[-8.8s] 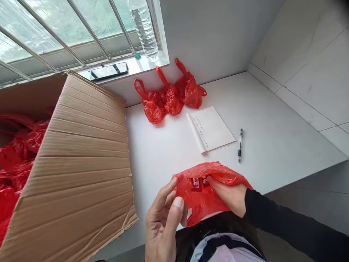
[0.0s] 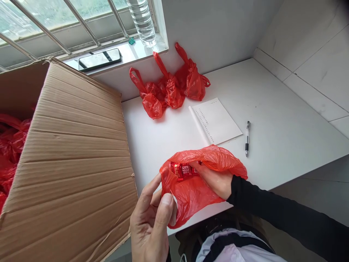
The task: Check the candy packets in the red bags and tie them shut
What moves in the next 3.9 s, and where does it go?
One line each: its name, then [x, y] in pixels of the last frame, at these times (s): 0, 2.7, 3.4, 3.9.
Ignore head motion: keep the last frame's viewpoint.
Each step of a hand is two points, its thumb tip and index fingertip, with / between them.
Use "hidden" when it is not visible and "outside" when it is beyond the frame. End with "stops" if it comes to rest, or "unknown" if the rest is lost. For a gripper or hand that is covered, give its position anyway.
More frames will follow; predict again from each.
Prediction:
open red plastic bag: [197, 182] [204, 187] [209, 194] [200, 183]
dark red candy packet: [184, 170] hidden [190, 184] [201, 176]
left hand: [168, 191]/[162, 171] [173, 197]/[167, 175] [144, 231]/[155, 225] [186, 203]/[176, 183]

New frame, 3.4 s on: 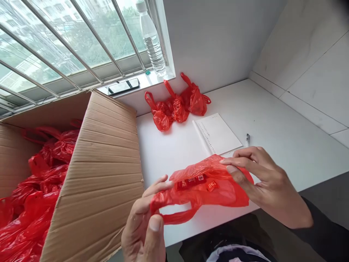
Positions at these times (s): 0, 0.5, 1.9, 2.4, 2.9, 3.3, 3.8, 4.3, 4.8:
open red plastic bag: [204, 189] [201, 187] [221, 212] [215, 210] [210, 211] [208, 208] [207, 209] [204, 206] [204, 206]
dark red candy packet: [190, 181] [202, 181] hidden hidden hidden hidden hidden hidden hidden
left hand: [157, 210]/[164, 207] [187, 199]/[180, 182] [217, 215]/[202, 182] [211, 192]/[213, 195] unknown
right hand: [230, 170]/[221, 165] [220, 172]/[215, 174] [250, 218]/[252, 231] [224, 205]/[200, 194] [215, 198]/[202, 196] [214, 191]/[210, 192] [213, 190]/[213, 194] [211, 221]/[199, 190] [212, 201]/[195, 189]

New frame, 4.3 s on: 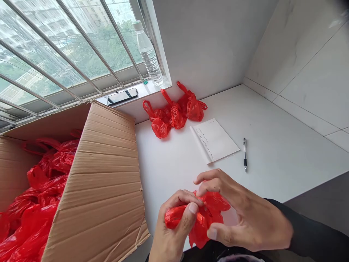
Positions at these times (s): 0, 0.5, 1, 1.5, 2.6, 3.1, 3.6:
open red plastic bag: [202, 216] [202, 216] [204, 210] [203, 201] [214, 208] [209, 197] [204, 195]
dark red candy packet: hidden hidden hidden hidden hidden [196, 182] [191, 188]
left hand: [196, 203]/[201, 213] [199, 205]/[201, 202] [192, 200]/[196, 190] [182, 196]/[191, 186] [182, 205]/[191, 215] [187, 207]/[187, 195] [181, 205]/[182, 193]
right hand: [209, 232]/[197, 200] [211, 210]/[193, 198] [203, 204]/[192, 185] [210, 190]/[200, 177] unknown

